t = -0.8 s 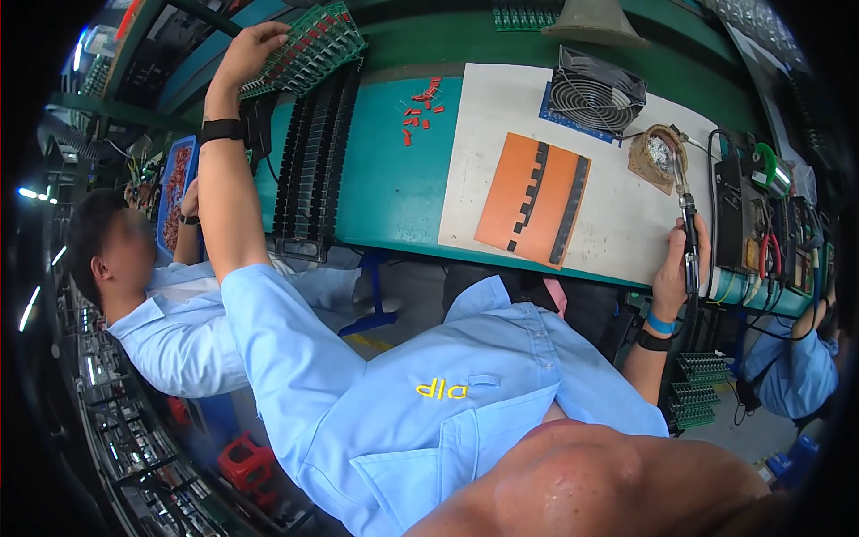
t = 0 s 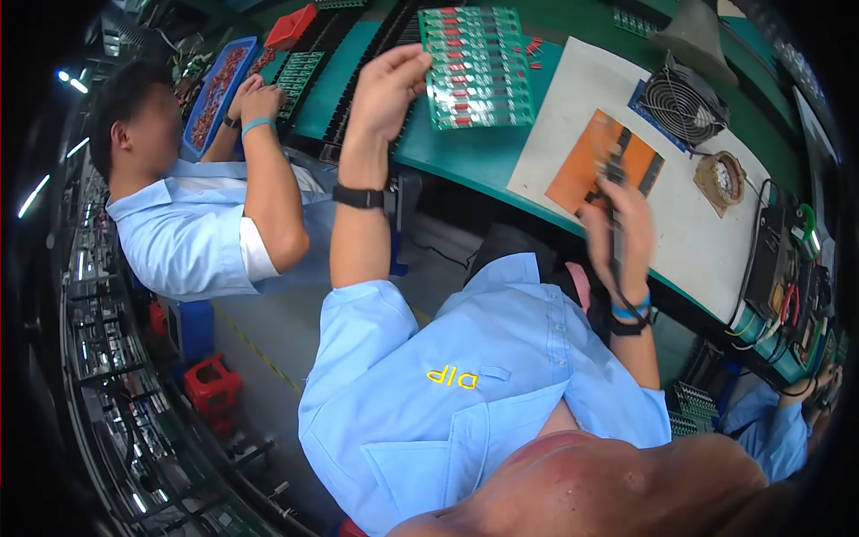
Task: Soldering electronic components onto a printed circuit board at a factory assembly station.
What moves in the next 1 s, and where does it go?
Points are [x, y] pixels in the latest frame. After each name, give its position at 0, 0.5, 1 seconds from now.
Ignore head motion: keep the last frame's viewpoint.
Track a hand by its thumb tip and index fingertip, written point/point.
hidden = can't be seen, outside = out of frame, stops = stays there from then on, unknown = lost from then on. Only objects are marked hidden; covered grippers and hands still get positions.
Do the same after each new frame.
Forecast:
green circuit board panel with red components: [475, 67] [594, 110] [591, 107]
black-handled soldering iron: [613, 177] [768, 203] [778, 211]
left hand: [425, 53]/[433, 46] [562, 91]/[566, 83] [566, 93]/[558, 81]
right hand: [599, 213]/[618, 184] [773, 227]/[766, 208] [666, 193]/[692, 164]

